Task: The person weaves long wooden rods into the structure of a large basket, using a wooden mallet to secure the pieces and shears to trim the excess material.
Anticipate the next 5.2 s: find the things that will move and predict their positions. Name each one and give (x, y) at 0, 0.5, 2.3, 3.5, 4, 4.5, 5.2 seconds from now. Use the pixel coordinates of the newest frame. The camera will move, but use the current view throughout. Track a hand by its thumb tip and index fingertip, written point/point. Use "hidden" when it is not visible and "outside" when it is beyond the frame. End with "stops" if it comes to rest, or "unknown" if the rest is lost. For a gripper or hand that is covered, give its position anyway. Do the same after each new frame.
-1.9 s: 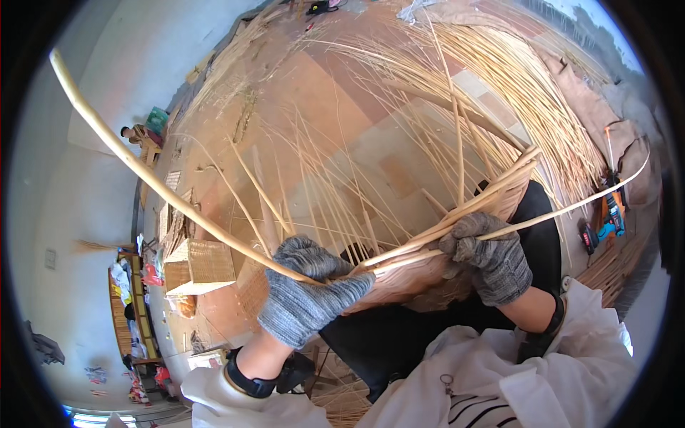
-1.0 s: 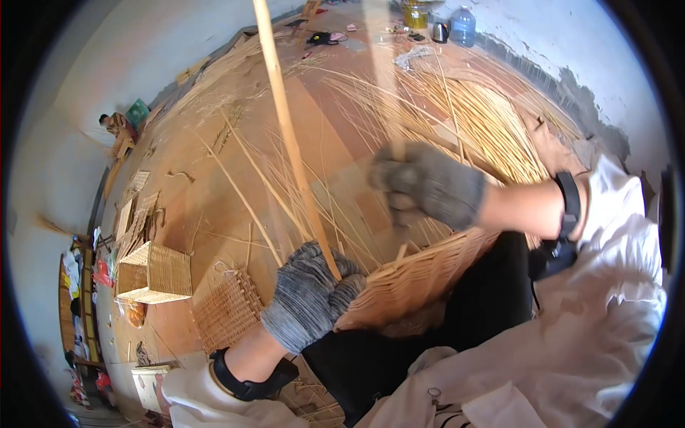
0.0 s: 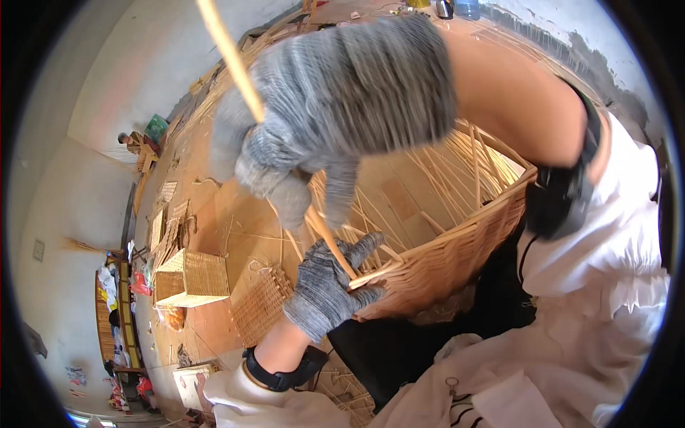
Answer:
large wicker basket: (444, 267) (439, 269) (388, 279) (418, 247) (406, 278) (433, 249) (414, 264)
dark pointed knife: hidden hidden hidden (527, 235) (531, 234) (584, 211) (404, 318)
long willow rod: (252, 102) (539, 228) hidden hidden hidden hidden hidden
left hand: (379, 292)/(375, 238) (389, 306)/(384, 249) (463, 283)/(445, 243) (325, 274)/(311, 252) (263, 212)/(305, 204) (340, 263)/(327, 264) (382, 230)/(354, 233)
right hand: (269, 195)/(269, 201) (505, 241)/(504, 246) (349, 191)/(376, 198) (596, 226)/(596, 224) (491, 255)/(491, 251) (576, 225)/(565, 226) (442, 294)/(426, 266)

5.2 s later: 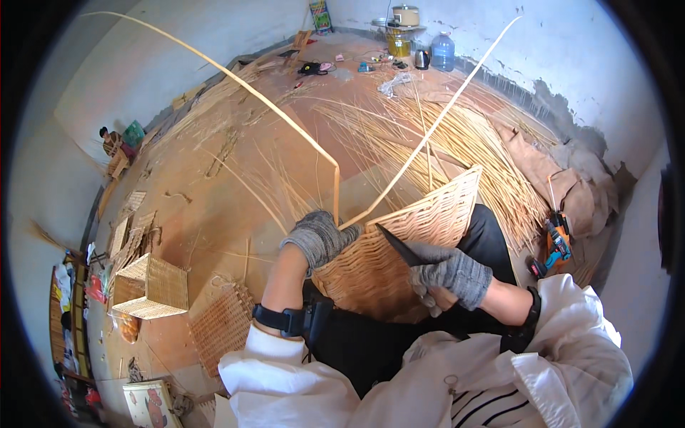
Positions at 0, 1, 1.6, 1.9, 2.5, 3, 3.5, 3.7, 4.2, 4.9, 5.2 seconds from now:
large wicker basket: (385, 262) (391, 262) (388, 261) (387, 254) (396, 263) (400, 258) (415, 252) (421, 251) (429, 250) (417, 258) (418, 254)
dark pointed knife: (400, 247) (426, 236) (417, 208) (411, 202) hidden hidden hidden hidden hidden hidden hidden
long willow rod: (430, 131) (495, 161) (489, 154) (477, 142) (500, 190) (512, 163) (378, 117) (321, 177) (321, 167) hidden hidden
long willow rod: (284, 116) (284, 109) (280, 115) (284, 110) (306, 119) (332, 104) (390, 93) (436, 101) (515, 192) (341, 172) hidden
long willow rod: hidden hidden hidden hidden hidden hidden (496, 187) (496, 187) (496, 187) (496, 187) (467, 215)
left hand: (358, 229)/(330, 235) (349, 241)/(344, 234) (357, 256)/(355, 237) (355, 252)/(353, 233) (359, 259)/(355, 241) (361, 251)/(356, 230) (369, 269)/(359, 243) (382, 255)/(370, 218) (388, 267)/(368, 255) (392, 263)/(396, 216) (387, 256)/(387, 212)
right hand: (416, 275)/(399, 254) (441, 257)/(451, 272) (417, 223)/(425, 234) (421, 224)/(434, 235) (516, 259)/(515, 264) (540, 175)/(522, 121) (370, 162)/(366, 170) (367, 213)/(355, 213) (483, 191)/(469, 175) (391, 207)/(386, 204) (485, 206)/(461, 209)

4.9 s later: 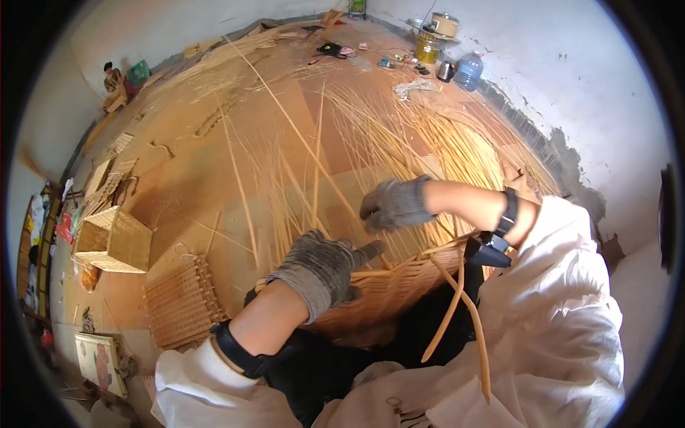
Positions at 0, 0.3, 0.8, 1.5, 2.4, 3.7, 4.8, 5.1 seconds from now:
large wicker basket: (385, 294) (388, 290) (383, 283) (380, 282) (377, 290) (388, 283) (370, 301) (367, 287)
long willow rod: (453, 305) (452, 287) (376, 219) (385, 229) (394, 252) hidden hidden hidden
long willow rod: (474, 316) (474, 316) (474, 316) (474, 316) (474, 316) (452, 303) (354, 276) (347, 214)
left hand: (357, 292)/(375, 243) (354, 285)/(366, 235) (349, 280)/(363, 230) (355, 279)/(374, 227) (352, 282)/(370, 234) (362, 276)/(376, 228) (323, 312)/(331, 306) (298, 225)/(300, 204)
right hand: (372, 231)/(368, 224) (478, 271)/(451, 269) (417, 201)/(385, 203) (398, 227)/(393, 228) (389, 240)/(380, 238) (435, 334)/(418, 330) (372, 263)/(377, 244) (368, 229)/(362, 215)

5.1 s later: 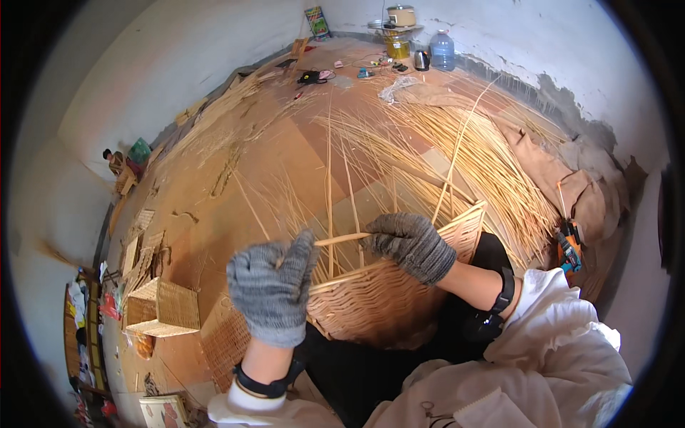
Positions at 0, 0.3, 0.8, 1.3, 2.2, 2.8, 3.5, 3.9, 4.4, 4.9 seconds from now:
large wicker basket: (385, 294) (389, 293) (401, 288) (389, 294) (383, 300) (400, 308) (397, 314) (384, 309) (381, 313) (375, 312)
long willow rod: (342, 239) (357, 225) (380, 220) (344, 276) hidden hidden hidden hidden hidden hidden
left hand: (308, 257)/(304, 241) (324, 242)/(318, 225) (364, 240)/(346, 226) (333, 284)/(329, 268) (346, 279)/(336, 266) (317, 328)/(324, 325) (365, 181)/(363, 154) (299, 225)/(292, 229) (278, 237)/(268, 253) (294, 225)/(279, 242)
right hand: (373, 244)/(366, 233) (376, 238)/(368, 229) (375, 234)/(369, 213) (352, 204)/(346, 214) (310, 225)/(302, 184) (448, 202)/(449, 219) (324, 223)/(330, 231) (449, 274)/(460, 252) (422, 279)/(433, 254) (362, 311)/(377, 292)

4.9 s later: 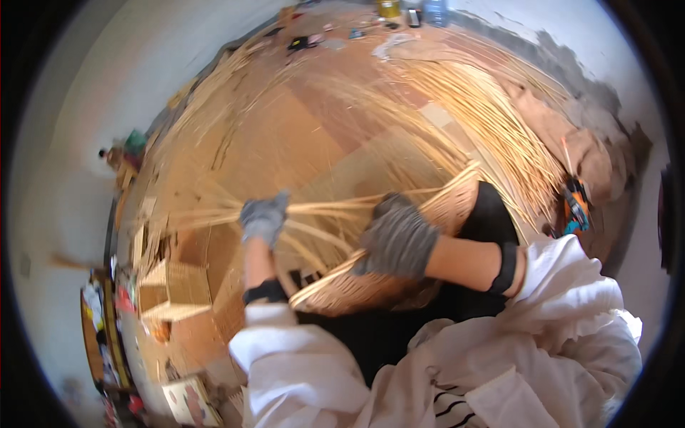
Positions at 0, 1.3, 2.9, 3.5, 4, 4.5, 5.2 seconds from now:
large wicker basket: (375, 273) (383, 263) (397, 252) (385, 250) (376, 270) (379, 256) (385, 249)
wooden mallet: hidden hidden hidden (415, 204) (335, 264) (455, 194) (610, 77)
left hand: (285, 192)/(273, 211) (270, 199)/(267, 216) (285, 191)/(281, 208) (283, 192)/(280, 212) (281, 190)/(277, 207) (297, 188)/(288, 190) (316, 195)/(300, 200)
right hand: (358, 272)/(373, 251) (532, 232)/(539, 217) (554, 118)/(540, 127) (479, 217)/(474, 215) (411, 242)/(399, 242) (496, 189)/(492, 191) (591, 129)/(579, 125)

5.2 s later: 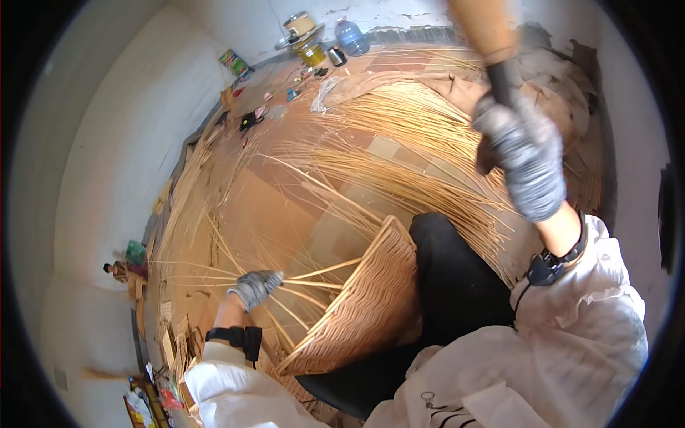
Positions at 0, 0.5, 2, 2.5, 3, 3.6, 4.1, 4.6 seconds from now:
large wicker basket: (364, 300) (360, 300) hidden hidden (274, 303) (290, 291) (289, 323) (297, 332)
wooden mallet: (488, 37) (434, 180) (340, 209) (351, 189) (510, 107) (555, 85) (175, 27) (239, 295)
left hand: (286, 275)/(279, 280) (335, 269)/(320, 265) unknown
right hand: (484, 125)/(476, 123) (450, 227)/(444, 230) (409, 174)/(419, 171) (413, 219)/(403, 211) (496, 162)/(491, 159) (492, 138)/(472, 135) outside (241, 245)/(245, 234)

